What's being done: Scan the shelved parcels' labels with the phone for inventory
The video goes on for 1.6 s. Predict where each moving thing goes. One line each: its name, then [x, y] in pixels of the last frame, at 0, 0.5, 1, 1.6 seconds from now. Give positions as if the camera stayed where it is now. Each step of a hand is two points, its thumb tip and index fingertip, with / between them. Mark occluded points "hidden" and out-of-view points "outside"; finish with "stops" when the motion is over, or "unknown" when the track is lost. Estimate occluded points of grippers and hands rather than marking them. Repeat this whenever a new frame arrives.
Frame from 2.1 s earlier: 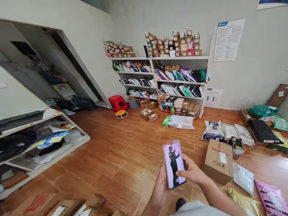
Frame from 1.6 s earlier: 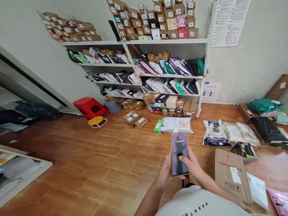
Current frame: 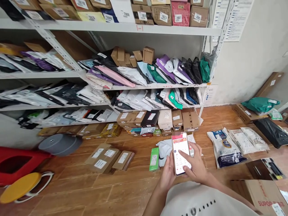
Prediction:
left hand: [169, 155]/[177, 146] [174, 150]/[179, 143] [174, 151]/[180, 143] [181, 156]/[179, 144]
right hand: [183, 167]/[179, 151] [192, 157]/[187, 144] [190, 155]/[190, 140] [190, 160]/[183, 150]

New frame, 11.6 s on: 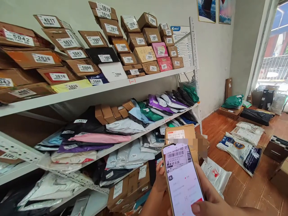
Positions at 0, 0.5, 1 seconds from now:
smartphone: [184, 183] [188, 185] [207, 164]
right hand: outside/[180, 159] outside/[182, 162] [213, 188]/[208, 149]

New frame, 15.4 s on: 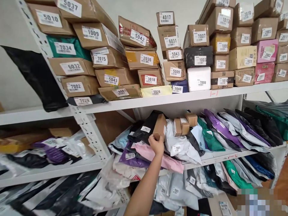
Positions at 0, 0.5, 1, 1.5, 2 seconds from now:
flat brown cardboard box: [159, 128] [159, 135] [170, 153] [172, 155] [173, 155]
left hand: [160, 135]/[155, 134] [155, 142]/[152, 143] [151, 153]/[154, 153] [154, 156]/[155, 156] [154, 156]/[156, 156]

